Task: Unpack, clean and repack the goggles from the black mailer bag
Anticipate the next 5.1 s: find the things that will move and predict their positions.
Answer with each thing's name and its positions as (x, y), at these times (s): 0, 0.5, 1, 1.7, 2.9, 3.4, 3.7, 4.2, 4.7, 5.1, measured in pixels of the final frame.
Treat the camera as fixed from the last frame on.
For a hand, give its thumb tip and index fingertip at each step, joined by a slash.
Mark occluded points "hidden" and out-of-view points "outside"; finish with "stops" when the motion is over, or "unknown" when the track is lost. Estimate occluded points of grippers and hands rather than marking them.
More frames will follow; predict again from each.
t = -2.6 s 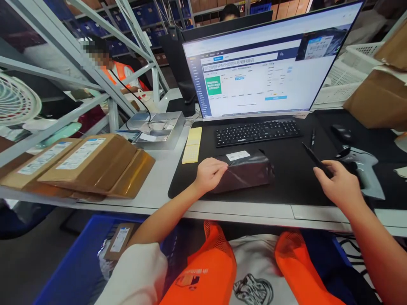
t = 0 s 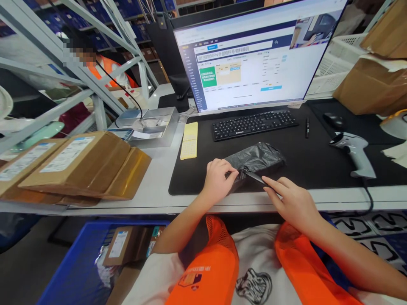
black plastic mailer bag: (253, 164) (251, 164) (253, 166) (254, 164) (248, 172) (247, 176) (247, 176) (246, 176) (248, 170) (243, 177)
black utility knife: (258, 179) (325, 141) (308, 154) (308, 155) (304, 158) stops
goggles box with orange side: hidden hidden (255, 156) (255, 156) (250, 164) (248, 169) (247, 169) (243, 175) stops
small cream paper slip: hidden hidden hidden hidden (261, 167) (261, 167) (261, 167) (250, 165) (249, 162) (254, 168)
left hand: (236, 171)/(235, 175) (233, 172)/(232, 178) (242, 161)/(239, 165) (235, 157)/(234, 162) (228, 159)/(229, 156) (223, 178)/(218, 182) (225, 178)/(221, 182) (227, 196)/(225, 190) (236, 199)/(228, 197) (214, 192)/(210, 195)
right hand: (268, 188)/(263, 177) (327, 150)/(331, 142) (308, 158)/(308, 150) (311, 159)/(312, 154) (266, 181)/(268, 183) (272, 186)/(275, 188) (268, 187)/(274, 189) (261, 195)/(265, 192) (256, 204)/(260, 207) (277, 202)/(286, 207)

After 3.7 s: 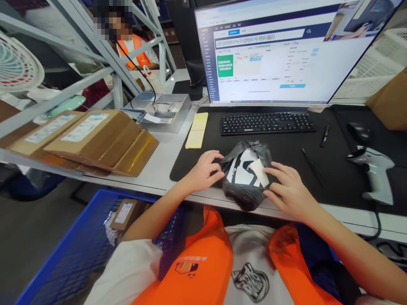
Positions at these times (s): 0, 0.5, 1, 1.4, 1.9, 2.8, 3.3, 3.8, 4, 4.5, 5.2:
black plastic mailer bag: (246, 175) (243, 175) (246, 170) (241, 176) (246, 170) (264, 174) (287, 158) (262, 150) (262, 143) (240, 139) (227, 138)
goggles box with orange side: (247, 169) (241, 175) (244, 178) (243, 177) (243, 177) (262, 146) (295, 131) (316, 139) (353, 129) (335, 134) (327, 138)
small cream paper slip: (259, 171) (250, 166) (249, 162) (254, 169) (252, 167) hidden hidden hidden (283, 151) (283, 151) (210, 120)
left hand: (223, 174)/(218, 177) (222, 191)/(221, 185) (230, 196)/(222, 193) (211, 185)/(207, 187) (233, 200)/(226, 172) (242, 158)/(240, 153) (281, 132)/(277, 142) (241, 150)/(238, 158) (234, 148)/(230, 154) (219, 138)/(220, 130) (205, 131)/(206, 133)
right hand: (265, 191)/(271, 194) (256, 197)/(260, 196) (248, 205)/(252, 209) (272, 207)/(280, 213) (253, 204)/(246, 190) (272, 147)/(279, 107) (288, 146)/(290, 119) (340, 142)/(367, 107) (383, 137)/(401, 116) (367, 142)/(358, 147) (352, 148)/(348, 145)

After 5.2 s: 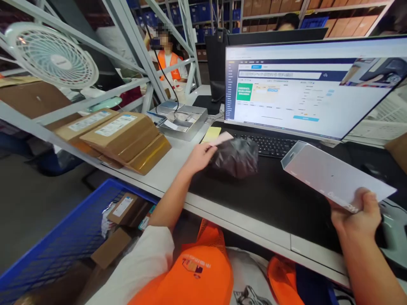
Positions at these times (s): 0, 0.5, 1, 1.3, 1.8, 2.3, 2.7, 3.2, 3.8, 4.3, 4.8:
black plastic mailer bag: (235, 158) (171, 140) (182, 149) (174, 154) (165, 152) (165, 157) stops
goggles box with orange side: (336, 176) (312, 183) (314, 182) (311, 184) (308, 183) (308, 182) (294, 185) (291, 185) (292, 183) stops
small cream paper slip: (222, 138) (177, 156) (186, 167) (192, 167) (178, 159) (177, 163) stops
left hand: (215, 147)/(216, 148) (173, 159)/(168, 151) (181, 149)/(173, 134) (195, 163)/(190, 152) (182, 161)/(179, 150) (265, 175)/(265, 166) (254, 173)/(252, 176) (252, 176)/(249, 180) (251, 173)/(246, 177) stops
right hand: (363, 193)/(359, 189) (334, 195)/(338, 184) (334, 195)/(340, 184) (329, 196)/(337, 185) (330, 197)/(336, 194) (334, 197)/(335, 196) (317, 194)/(318, 186) (313, 195)/(315, 186) (314, 195)/(317, 181) (316, 199)/(332, 176) (316, 195)/(336, 176)

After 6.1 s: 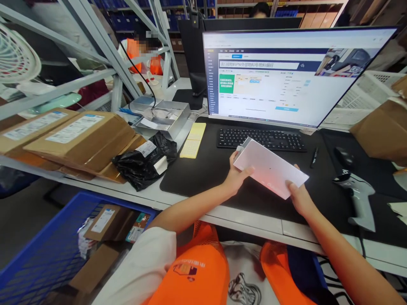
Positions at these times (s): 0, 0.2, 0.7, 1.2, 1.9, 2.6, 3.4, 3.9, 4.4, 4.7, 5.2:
goggles box with orange side: (270, 168) (262, 166) (259, 164) (261, 165) (261, 181) (271, 188) (276, 181) (264, 183) (259, 184) (256, 188) (249, 185)
left hand: (255, 169)/(239, 151) (251, 165)/(233, 150) (253, 168)/(235, 151) (249, 163)/(232, 148) (257, 206)/(258, 161) (257, 202)/(264, 164) (250, 195)/(259, 159) (242, 191)/(249, 158) (239, 196)/(241, 157) (233, 200)/(236, 158) (226, 196)/(225, 158)
right hand: (289, 181)/(289, 167) (285, 182)/(298, 163) (263, 188)/(266, 168) (267, 247)/(272, 252) (275, 193)/(286, 187) (292, 193)/(306, 206) (309, 194)/(323, 207) (286, 198)/(284, 199) (288, 196)/(286, 200) (285, 199)/(286, 206) (280, 192)/(285, 200)

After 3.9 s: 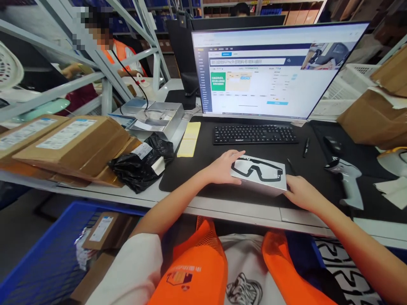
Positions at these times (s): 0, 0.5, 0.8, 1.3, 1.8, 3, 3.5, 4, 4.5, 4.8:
black utility knife: (291, 167) (291, 167) (291, 167) (291, 167) (291, 167) (297, 172) (314, 172) (305, 170) (293, 167) (293, 182)
goggles box with orange side: (259, 175) (255, 176) (252, 180) (246, 177) (244, 172) (246, 171) (240, 166) (237, 165) stops
left hand: (239, 184)/(244, 151) (237, 188)/(236, 151) (231, 192)/(231, 153) (225, 189)/(221, 153) (224, 187)/(220, 153) (266, 185)/(272, 176) (256, 176)/(261, 163) (252, 174)/(256, 160) stops
right hand: (281, 187)/(280, 188) (283, 185)/(281, 189) (280, 187)/(282, 194) (275, 181)/(280, 188) (271, 177)/(275, 184) (295, 178)/(302, 182) (308, 175)/(310, 175) unknown

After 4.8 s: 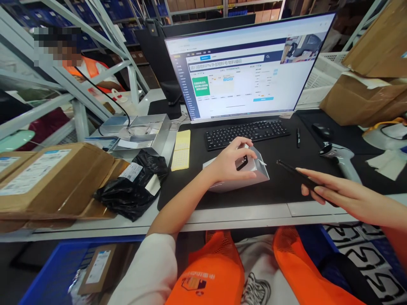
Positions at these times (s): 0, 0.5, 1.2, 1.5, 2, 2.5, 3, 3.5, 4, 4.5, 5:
black utility knife: (305, 180) (300, 174) (312, 157) (299, 159) (297, 155) (290, 142) (295, 137) (280, 153) (297, 147) (310, 159) (305, 152)
goggles box with orange side: (238, 171) (238, 171) (239, 169) (239, 169) (239, 168) (239, 169) (238, 151) (253, 163) (250, 158) stops
left hand: (257, 178)/(255, 160) (256, 178)/(255, 161) (254, 179)/(249, 160) (254, 178)/(249, 159) (256, 178)/(250, 159) (256, 178)/(251, 159) (249, 156)/(235, 143) (256, 178)/(265, 161) (248, 177)/(249, 150) (253, 179)/(251, 152) (255, 179)/(252, 153)
right hand: (313, 191)/(295, 170) (306, 184)/(291, 167) (305, 160)/(303, 161) (292, 154)/(288, 158) (288, 149)/(287, 157) (267, 136)/(275, 150) (294, 136)/(290, 132) (270, 151)/(267, 148) (301, 147)/(288, 142) (305, 160)/(294, 157) (294, 151)/(284, 154)

